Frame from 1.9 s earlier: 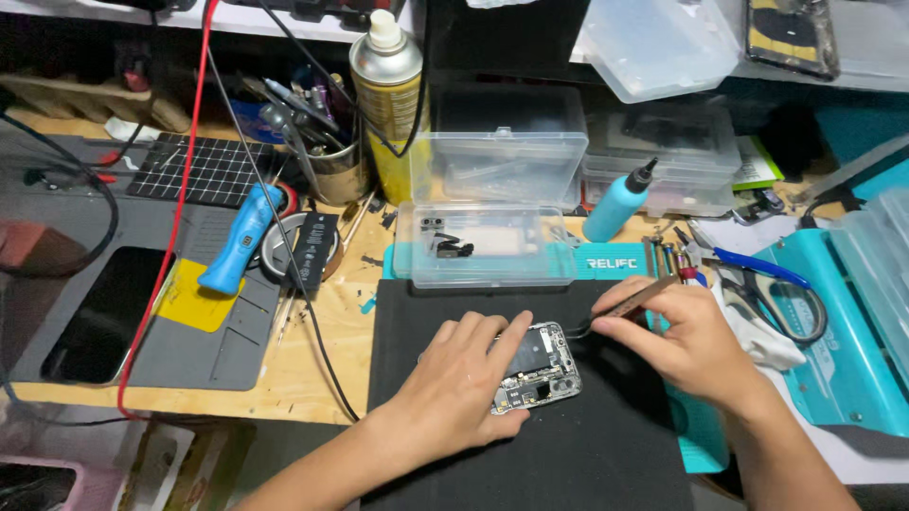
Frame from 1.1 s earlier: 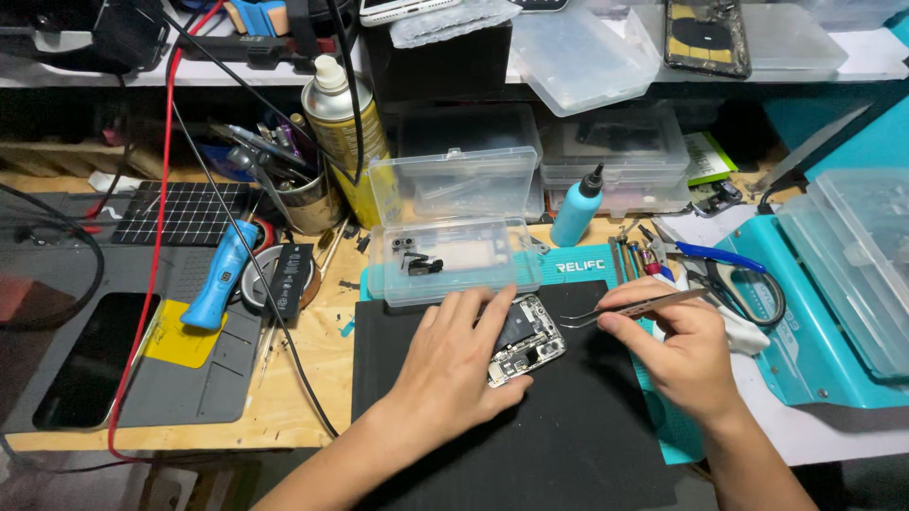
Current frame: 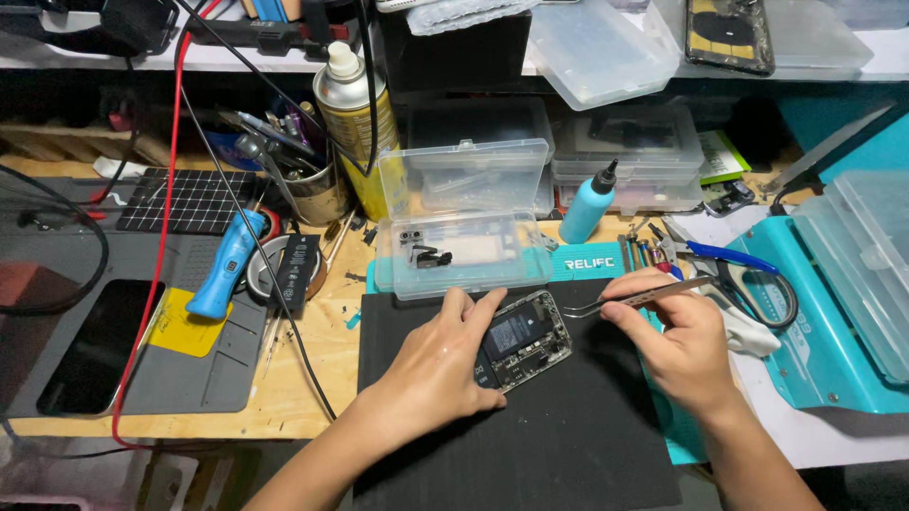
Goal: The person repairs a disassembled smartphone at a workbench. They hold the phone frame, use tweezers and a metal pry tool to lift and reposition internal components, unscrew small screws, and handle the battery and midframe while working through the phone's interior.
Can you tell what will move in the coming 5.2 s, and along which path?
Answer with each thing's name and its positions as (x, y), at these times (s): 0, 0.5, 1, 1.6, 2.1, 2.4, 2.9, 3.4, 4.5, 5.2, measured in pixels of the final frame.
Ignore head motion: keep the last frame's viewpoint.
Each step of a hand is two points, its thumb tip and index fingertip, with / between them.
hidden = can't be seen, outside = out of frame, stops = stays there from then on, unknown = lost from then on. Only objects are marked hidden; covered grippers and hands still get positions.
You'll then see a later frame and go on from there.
opened smartphone frame: (511, 345) (512, 364) (512, 361) (514, 361) (513, 359) (507, 359) (507, 359) (507, 359) (515, 361) (520, 346)
curved metal tweezers: (639, 298) (602, 287) (598, 274) (594, 270) (613, 234) (636, 183) (595, 193) (595, 195) (615, 224) (643, 274)
black L-shaped phone battery: (508, 335) (507, 353) (509, 349) (510, 353) (517, 331) (509, 234) (495, 234) (494, 238) (478, 246) (478, 246)
small black phone parts: (432, 257) (432, 257) (432, 257) (432, 257) (432, 257) (433, 256) (434, 254) (435, 252) (409, 256) (409, 256)
left hand: (501, 404)/(497, 291) (494, 326)/(504, 318) (492, 324)/(505, 312) (485, 322)/(497, 309) (488, 340)/(498, 313) (474, 233)/(481, 210) (462, 225)/(468, 209) (437, 255)/(440, 234) (510, 343)/(492, 310) (514, 393)/(495, 302)
right hand: (610, 312)/(611, 300) (582, 307)/(576, 303) (578, 290)/(574, 293) (574, 287)/(571, 294) (584, 254)/(586, 258) (600, 187)/(597, 190) (565, 199)/(563, 202) (565, 203)/(563, 207) (583, 230)/(586, 228) (618, 277)/(611, 277)

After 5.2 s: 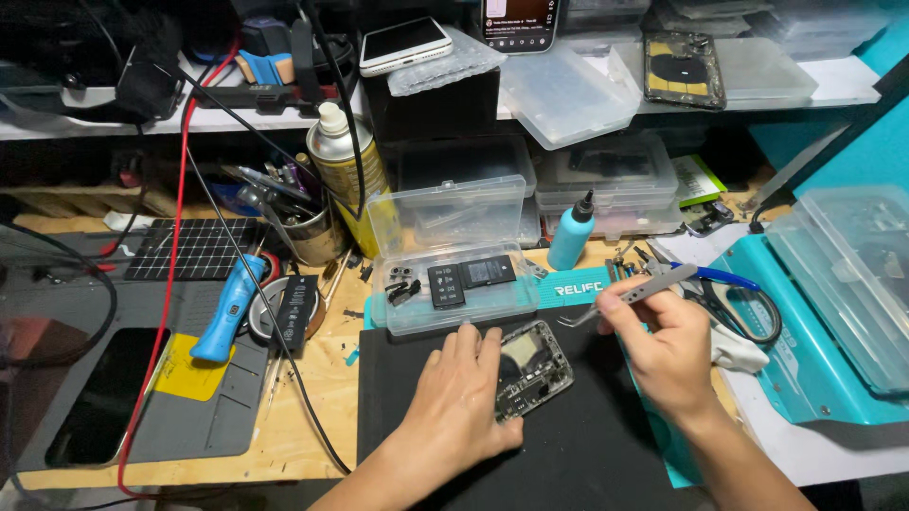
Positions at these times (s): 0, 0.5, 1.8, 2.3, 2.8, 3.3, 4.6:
opened smartphone frame: (520, 373) (470, 315) (483, 369) (484, 368) (444, 387) (470, 357) (485, 371)
curved metal tweezers: (633, 295) (544, 367) (633, 334) (627, 347) (607, 365) (582, 369) (577, 340)
left hand: (517, 422)/(492, 330) (492, 331)/(469, 286) (498, 433)/(471, 313) (482, 400)/(473, 312) (437, 381)/(451, 371) (452, 348)/(467, 325) (475, 377)/(488, 347)
right hand: (609, 300)/(603, 301) (524, 382)/(525, 365) (607, 346)/(587, 334) (580, 354)/(569, 334) (571, 383)/(559, 361) (544, 373)/(537, 351) (551, 356)/(541, 348)

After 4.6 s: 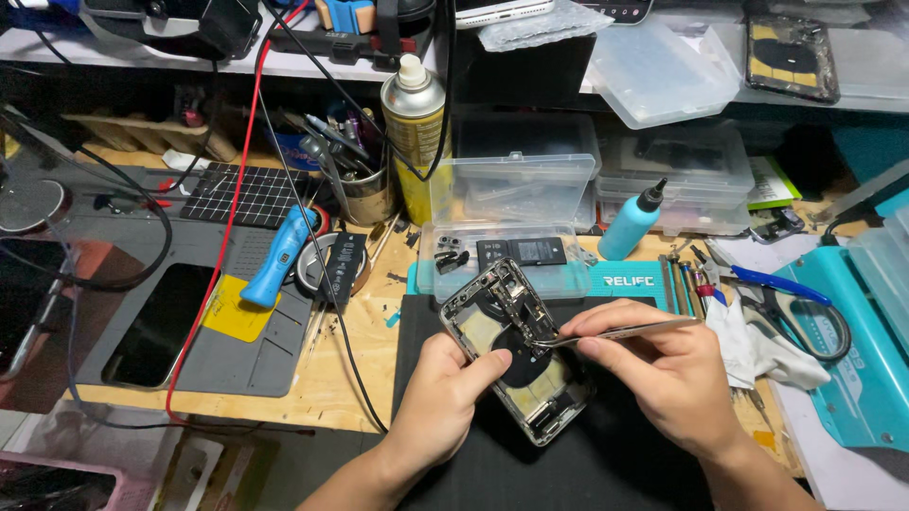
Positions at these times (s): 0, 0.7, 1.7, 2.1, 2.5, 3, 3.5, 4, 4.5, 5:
opened smartphone frame: (516, 352) (515, 355) (520, 359) (521, 360) (521, 359) (523, 359) (522, 361) (523, 362) (524, 380) (528, 393)
curved metal tweezers: (619, 334) (606, 353) (618, 340) (616, 340) (613, 343) (604, 344) (623, 344) (622, 346) (634, 338) (640, 314)
right hand: (589, 346)/(580, 337) (587, 367)/(573, 360) (582, 348)/(575, 329) (580, 349)/(573, 331) (576, 350)/(569, 332) (569, 352)/(564, 336) (579, 342)/(585, 318) (577, 336)/(585, 314) (590, 337)/(589, 313) (602, 323)/(596, 310)

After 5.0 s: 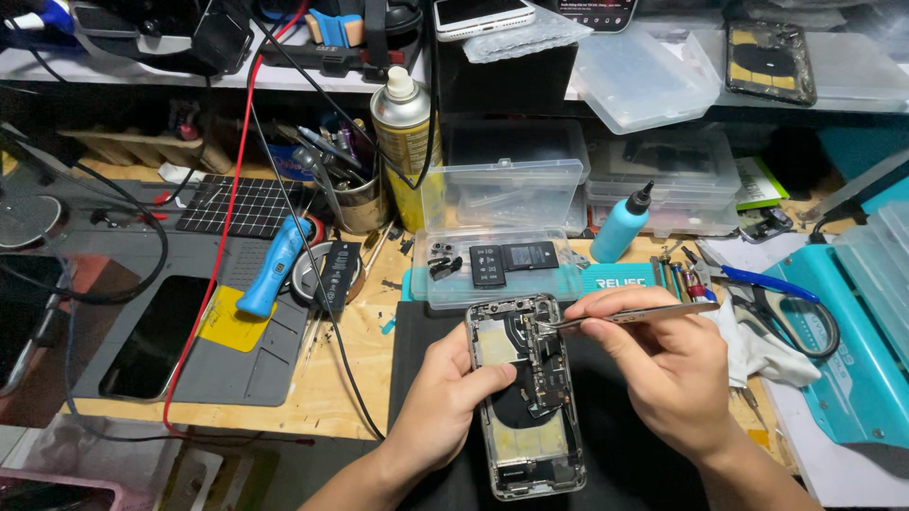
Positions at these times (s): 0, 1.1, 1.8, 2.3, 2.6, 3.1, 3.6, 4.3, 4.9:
opened smartphone frame: (524, 396) (509, 344) (510, 342) (513, 353) (515, 358) (514, 366) (511, 354) (512, 352) (440, 348)
curved metal tweezers: (632, 315) (587, 336) (584, 325) (596, 328) (603, 322) (554, 385) (532, 398) (537, 406) (582, 280)
tiny flex cable component: hidden hidden hidden hidden hidden hidden hidden (498, 340) (510, 270)
left hand: (512, 365)/(526, 323) (495, 349)/(510, 300) (500, 350)/(508, 287) (490, 329)/(498, 280) (489, 331)/(497, 279) (477, 349)/(499, 286) (486, 348)/(499, 281) (482, 342)/(496, 278) (380, 332)/(398, 274)
right hand: (595, 325)/(589, 312) (559, 343)/(550, 324) (560, 332)/(548, 317) (569, 332)/(557, 318) (576, 329)/(567, 314) (526, 378)/(517, 350) (523, 392)/(508, 351) (524, 393)/(515, 351) (545, 280)/(536, 267)

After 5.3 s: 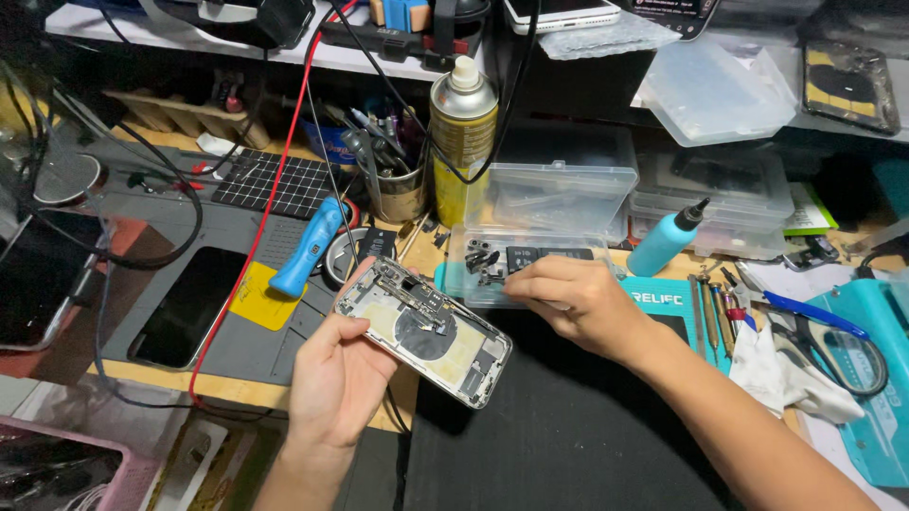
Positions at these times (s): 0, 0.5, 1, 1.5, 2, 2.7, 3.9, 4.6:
opened smartphone frame: (423, 331) (486, 325) (590, 334) (585, 374) (560, 335) (567, 344) (555, 352) (550, 360)
curved metal tweezers: (618, 285) (617, 276) (671, 321) (685, 325) (738, 327) (632, 416) (654, 388) (633, 359)
left hand: (361, 317)/(380, 259) (454, 313)/(469, 281) (571, 318)/(588, 290) (563, 434)/(571, 310) (552, 402)/(539, 280) (584, 404)/(557, 288) (577, 409)/(547, 295) (593, 427)/(547, 315)
right hand: (522, 299)/(511, 289) (592, 282)/(592, 277) (641, 321)/(637, 321) (650, 321)/(636, 313) (762, 325)/(702, 317) (576, 387)/(580, 360) (601, 389)/(606, 363) (597, 363)/(589, 355)

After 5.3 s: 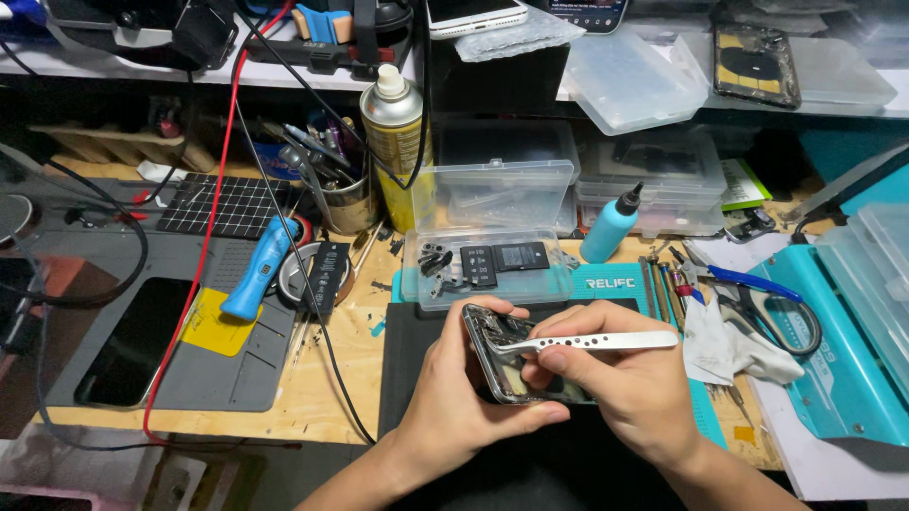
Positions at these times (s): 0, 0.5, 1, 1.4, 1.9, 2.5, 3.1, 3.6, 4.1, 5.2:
opened smartphone frame: (511, 355) (508, 354) (505, 357) (498, 370) (502, 385) (479, 392) (462, 389) (467, 343) stops
curved metal tweezers: (587, 342) (589, 377) (588, 374) (587, 357) (591, 362) (636, 356) (646, 326) (609, 330) (602, 333) (595, 328)
left hand: (560, 416)/(508, 311) (555, 417)/(509, 318) (553, 422)/(511, 323) (537, 441)/(497, 333) (501, 439)/(487, 325) (490, 341)/(519, 330) (512, 374)/(513, 349) (507, 342)/(514, 323) stops
right hand: (554, 349)/(545, 342) (537, 381)/(540, 358) (538, 382)/(539, 360) (551, 373)/(541, 356) (546, 371)/(538, 343) (571, 350)/(576, 325) (601, 344)/(598, 323) (579, 342)/(572, 332) (574, 345)/(567, 333) (571, 346)/(564, 333)

